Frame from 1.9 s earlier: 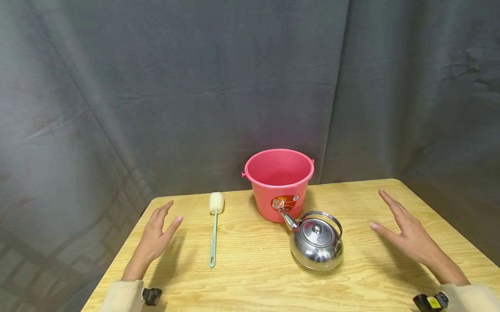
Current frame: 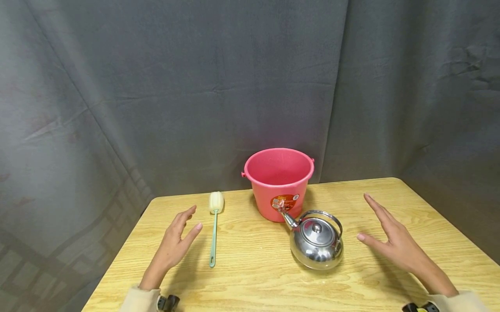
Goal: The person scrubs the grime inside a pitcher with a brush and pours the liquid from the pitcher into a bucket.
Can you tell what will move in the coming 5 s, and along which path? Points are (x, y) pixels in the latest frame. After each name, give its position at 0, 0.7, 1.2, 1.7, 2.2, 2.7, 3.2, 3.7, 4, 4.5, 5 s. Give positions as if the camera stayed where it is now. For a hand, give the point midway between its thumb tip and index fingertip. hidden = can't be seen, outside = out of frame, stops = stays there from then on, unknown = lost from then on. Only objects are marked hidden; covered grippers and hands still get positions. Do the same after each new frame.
left hand: (198, 219) (201, 219) (203, 220) (207, 222) (212, 225) (220, 227) (221, 229) (224, 229) (226, 229) (230, 228) (234, 227)
right hand: (368, 217) (364, 219) (361, 221) (358, 223) (356, 227) (352, 231) (347, 233) (343, 232) (341, 231) (338, 233) (334, 232)

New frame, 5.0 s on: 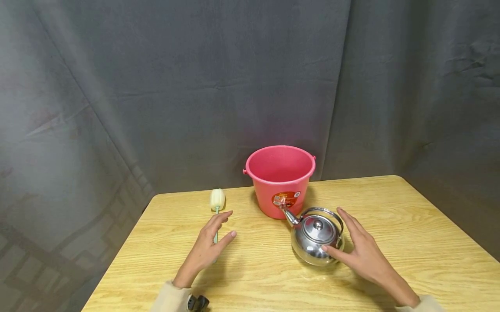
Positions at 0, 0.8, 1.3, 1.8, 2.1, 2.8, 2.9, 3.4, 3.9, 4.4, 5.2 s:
left hand: (236, 224) (241, 225) (245, 223) (249, 221) (253, 220) (255, 221) (256, 221) (262, 222) (268, 223) (274, 225) (285, 230)

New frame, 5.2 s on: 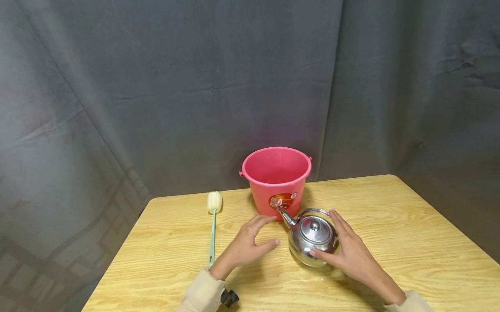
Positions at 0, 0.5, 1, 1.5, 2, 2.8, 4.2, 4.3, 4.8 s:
left hand: (282, 231) (287, 232) (295, 231) (300, 235) (303, 236) (304, 230) (321, 231) (323, 231) (325, 228)

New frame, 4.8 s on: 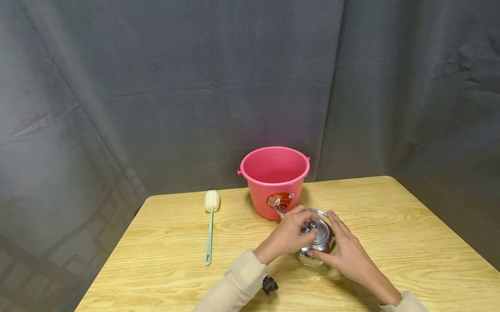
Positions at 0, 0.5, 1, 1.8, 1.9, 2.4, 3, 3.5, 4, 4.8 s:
round steel kettle lid: (313, 230) (313, 230) (313, 230) (313, 230) (313, 230) (313, 229) (313, 228) (312, 229) (310, 227) (305, 223)
left hand: (323, 228) (323, 229) (322, 230) (323, 230) (323, 230) (323, 229) (322, 227) (320, 228) (317, 227) (311, 222)

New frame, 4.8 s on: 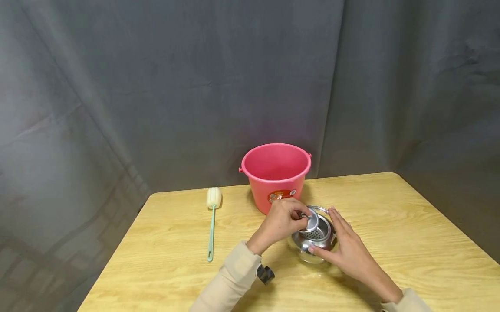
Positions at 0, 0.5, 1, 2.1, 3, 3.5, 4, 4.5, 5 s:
round steel kettle lid: (306, 220) (301, 219) (295, 219) (277, 219) (262, 220) (256, 222) (250, 225) (245, 230) (244, 232)
left hand: (312, 220) (308, 218) (301, 218) (280, 219) (267, 219) (261, 221) (254, 224) (249, 230) (248, 232)

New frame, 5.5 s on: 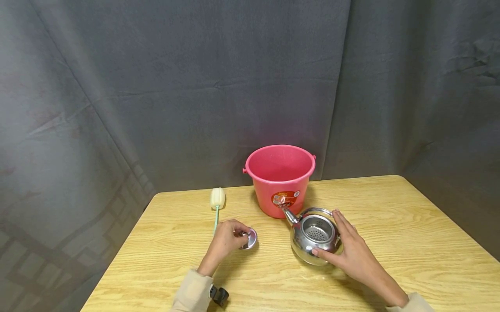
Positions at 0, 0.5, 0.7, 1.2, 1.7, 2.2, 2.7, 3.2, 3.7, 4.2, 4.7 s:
left hand: (251, 238) (254, 243) (255, 244) (256, 245) (253, 247) (254, 247) (253, 245) (257, 240) (265, 238) (272, 237) (277, 238)

